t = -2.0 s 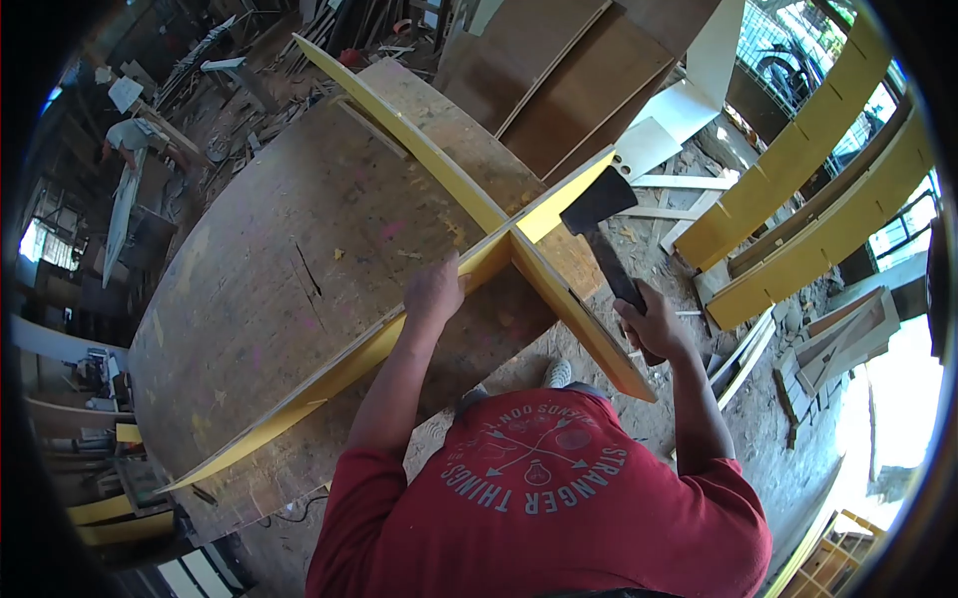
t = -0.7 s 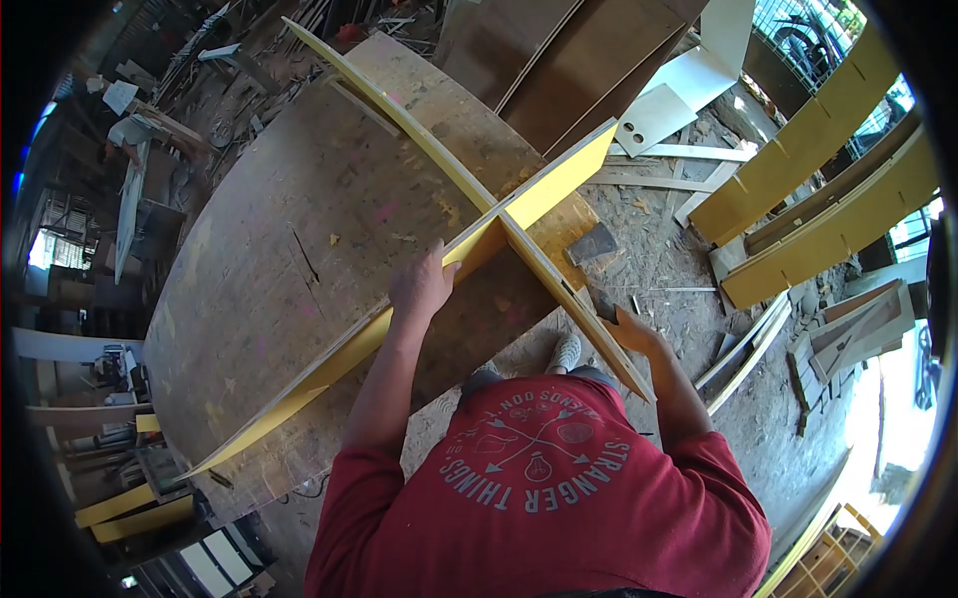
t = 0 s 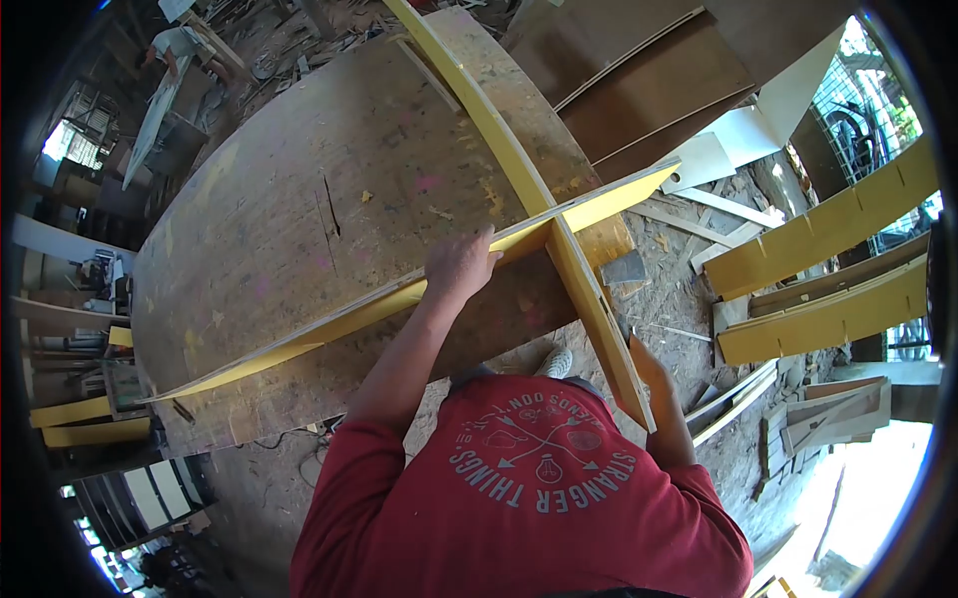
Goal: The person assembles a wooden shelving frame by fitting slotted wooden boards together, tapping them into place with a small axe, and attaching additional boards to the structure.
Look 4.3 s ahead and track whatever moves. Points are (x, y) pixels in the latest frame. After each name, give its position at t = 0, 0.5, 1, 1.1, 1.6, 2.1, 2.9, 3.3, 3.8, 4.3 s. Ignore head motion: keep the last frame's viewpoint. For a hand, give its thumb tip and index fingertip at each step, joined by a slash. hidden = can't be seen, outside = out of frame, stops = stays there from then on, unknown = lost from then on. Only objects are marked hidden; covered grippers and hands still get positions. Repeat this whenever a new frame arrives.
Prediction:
small axe with dark handle: (614, 295) (616, 280) (619, 276) (620, 276) (621, 274) (623, 275) (624, 275) (618, 290) (649, 242) (630, 233)
right hand: (611, 342)/(612, 336) (606, 361)/(612, 339) (624, 354)/(609, 349) (630, 353)/(611, 351) (637, 351)/(614, 352) (637, 351)/(615, 354) (637, 352)/(615, 357) (621, 339)/(626, 337) (654, 300)/(670, 289) (639, 300)/(657, 283)

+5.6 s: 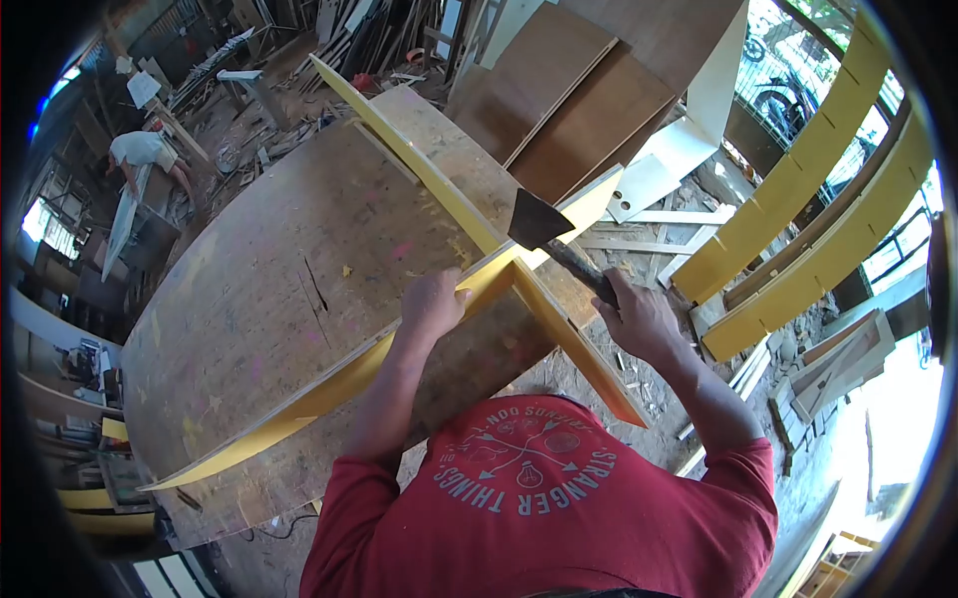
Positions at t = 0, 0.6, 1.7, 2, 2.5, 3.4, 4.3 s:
small axe with dark handle: (561, 251) (555, 279) (588, 275) (547, 305) (566, 282) hidden (572, 298)
long yellow slotted board: (367, 362) (364, 355) (364, 346) (351, 317) (314, 323) (344, 410) (446, 469)
left hand: (468, 293)/(455, 286) (468, 287)/(453, 280) (463, 284)/(443, 281) (434, 258)/(411, 252) (400, 241)/(381, 235) (417, 333)/(394, 302) (263, 546)/(258, 519)
right hand: (598, 306)/(609, 288) (596, 314)/(605, 296) (615, 317)/(626, 306) (588, 329)/(599, 320) (576, 304)/(585, 315) (579, 345)/(559, 306) (695, 355)/(670, 329)

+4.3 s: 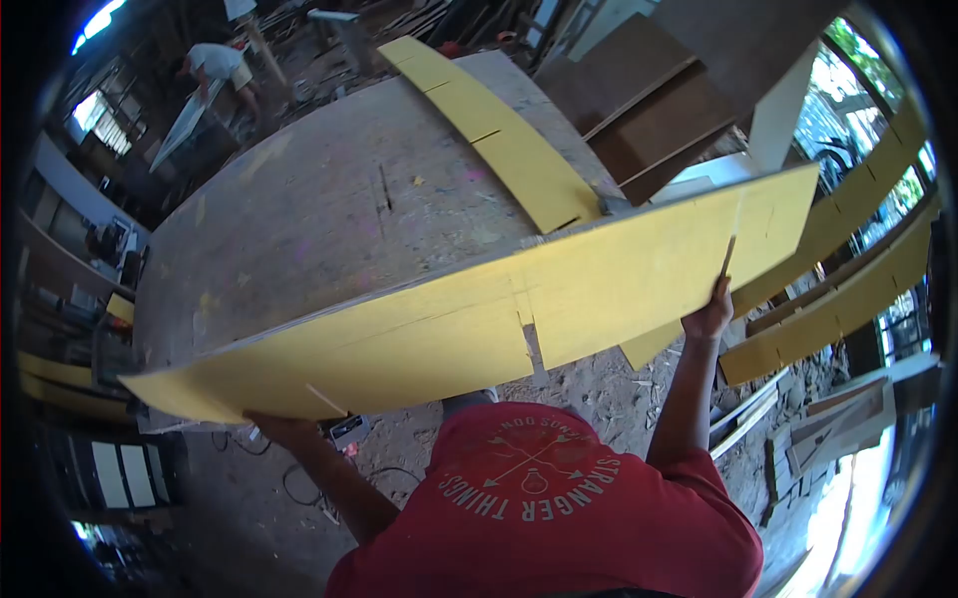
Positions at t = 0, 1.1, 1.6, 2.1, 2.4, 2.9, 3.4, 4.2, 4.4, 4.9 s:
small axe with dark handle: (615, 208) (615, 208) (615, 208) (615, 208) (615, 208) (634, 215) (623, 193) (653, 185) (665, 182) (665, 182)
long yellow slotted board: (494, 321) (493, 381) (405, 286) (439, 239) (424, 232) (426, 232) (398, 269) (378, 262) (380, 266) (397, 249)
tapered yellow slotted board: (536, 176) (536, 176) (536, 176) (536, 176) (536, 176) (536, 176) (536, 176) (577, 161) (614, 135) (595, 142)
left hand: (248, 403)/(256, 373) (221, 448)/(234, 451) (212, 329)/(221, 340) (349, 223)/(333, 208) (504, 230)/(478, 226) (474, 236)/(449, 233) (461, 272)/(449, 262) (459, 254)/(437, 250) (467, 250)/(445, 248) (516, 209)/(497, 201)
right hand: (728, 281)/(709, 253) (676, 319)/(652, 333) (547, 230)/(536, 259) (529, 199)/(532, 239) (563, 211)/(567, 243) (638, 244)/(649, 233) (644, 224)/(660, 216) (699, 246)/(721, 256) (730, 195)/(754, 198) (715, 178)/(745, 184)

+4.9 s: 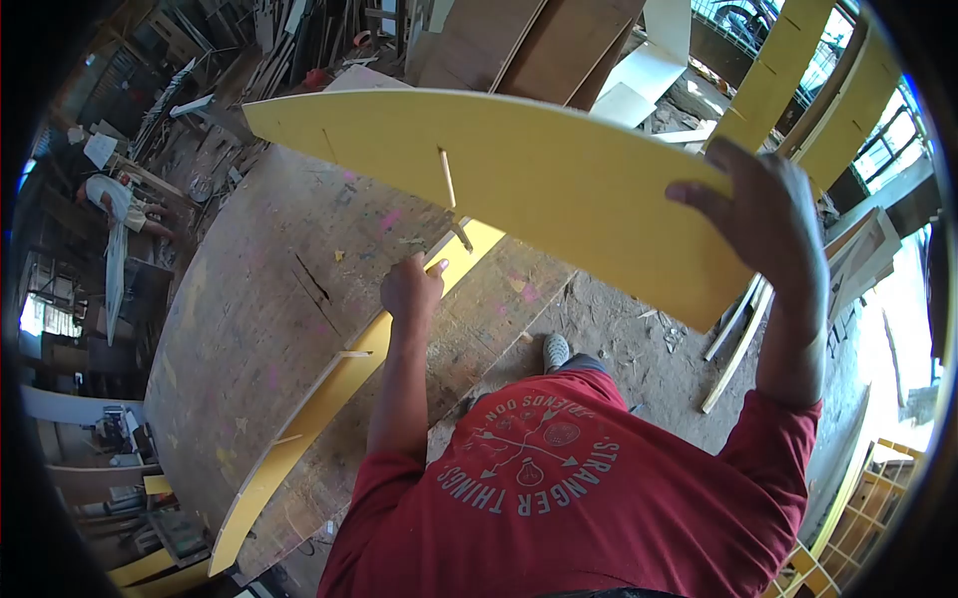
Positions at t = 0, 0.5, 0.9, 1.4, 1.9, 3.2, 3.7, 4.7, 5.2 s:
long yellow slotted board: (352, 371) (351, 366) (356, 341) (331, 374) (341, 385) (360, 382) (357, 378) (362, 388) (353, 378)
tapered yellow slotted board: (494, 161) (494, 212) (529, 238) (480, 226) (421, 229) (440, 236) (445, 238) (455, 246) (442, 240)
left hand: (444, 263)/(420, 262) (442, 261)/(421, 259) (456, 233)/(442, 235) (460, 253)/(447, 236) (446, 262)/(440, 261) (450, 276)/(440, 264) (446, 272)/(440, 257) (451, 279)/(443, 268) (447, 273)/(439, 259)
right hand: (676, 189)/(715, 171) (646, 280)/(689, 270) (687, 314)/(670, 278) (630, 306)/(641, 294) (593, 333)/(608, 318) (574, 377)/(590, 365) (562, 392)/(577, 371) (581, 390)/(590, 374) (580, 372)/(592, 351)

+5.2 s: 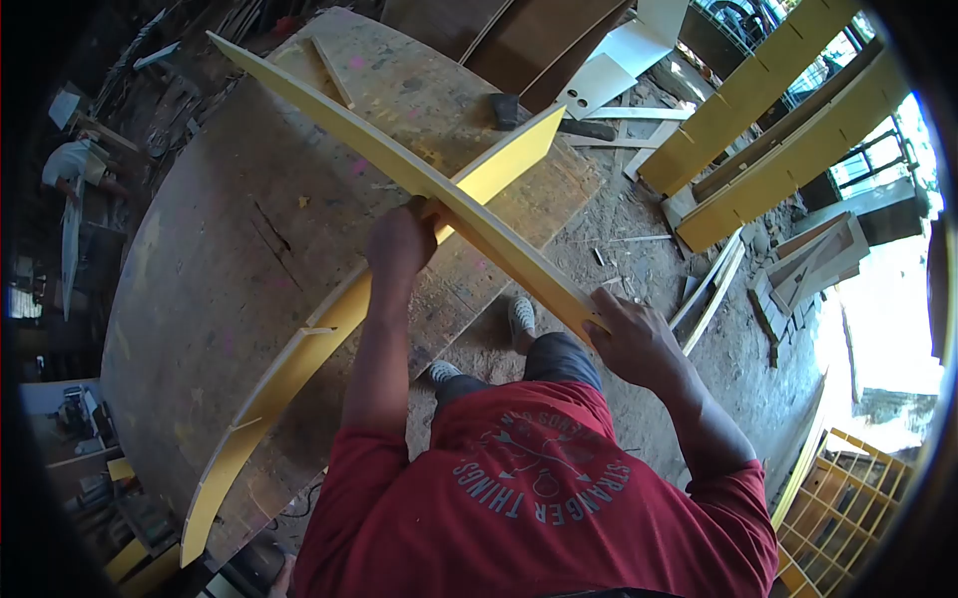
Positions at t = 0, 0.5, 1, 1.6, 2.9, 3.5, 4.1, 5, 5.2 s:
small axe with dark handle: (566, 126) (566, 126) (549, 128) (606, 108) (478, 169) (484, 178) (477, 195) (482, 203) (484, 189)
tapered yellow slotted board: (427, 182) (491, 179) (475, 179) (444, 184) (421, 196) (418, 195) (412, 190) stops
left hand: (434, 218)/(425, 202) (538, 214)/(460, 199) (546, 275)/(497, 239) (549, 265)/(482, 242) (545, 283)/(482, 258) (553, 290)/(498, 268) stops
right hand: (588, 330)/(599, 309) (617, 322)/(588, 267) (589, 150)/(582, 121) (618, 149)/(632, 157) (545, 213)/(554, 194) (550, 219)/(557, 206) (542, 231)/(548, 209) (546, 248)/(555, 227) (545, 255)/(556, 232)

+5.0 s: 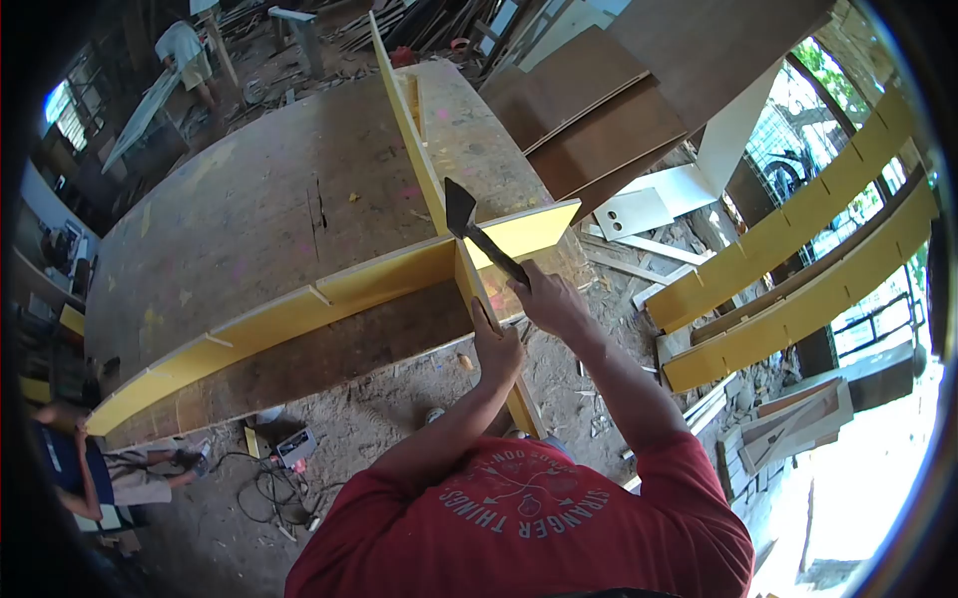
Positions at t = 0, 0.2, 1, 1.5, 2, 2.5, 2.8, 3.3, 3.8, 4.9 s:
small axe with dark handle: (482, 241) (487, 229) (593, 294) (538, 277) (550, 273) (562, 269) stops
tapered yellow slotted board: (437, 209) (441, 210) (467, 207) (509, 198) (379, 140) stops
left hand: (510, 330)/(476, 298) (511, 330)/(476, 297) (512, 331)/(486, 298) (508, 334)/(486, 306) (658, 261)/(651, 245) (715, 223)/(712, 213) (721, 212)/(713, 201) (735, 209)/(726, 199) (741, 210)/(734, 202) (726, 226)/(719, 218)
right hand: (513, 285)/(528, 275) (510, 286)/(526, 277) (583, 306)/(583, 317) (542, 311)/(540, 316) (678, 296)/(671, 302) (769, 284)/(762, 286) (789, 254)/(788, 256) (816, 249)/(817, 250) (855, 288)/(857, 298) (843, 283)/(845, 297)

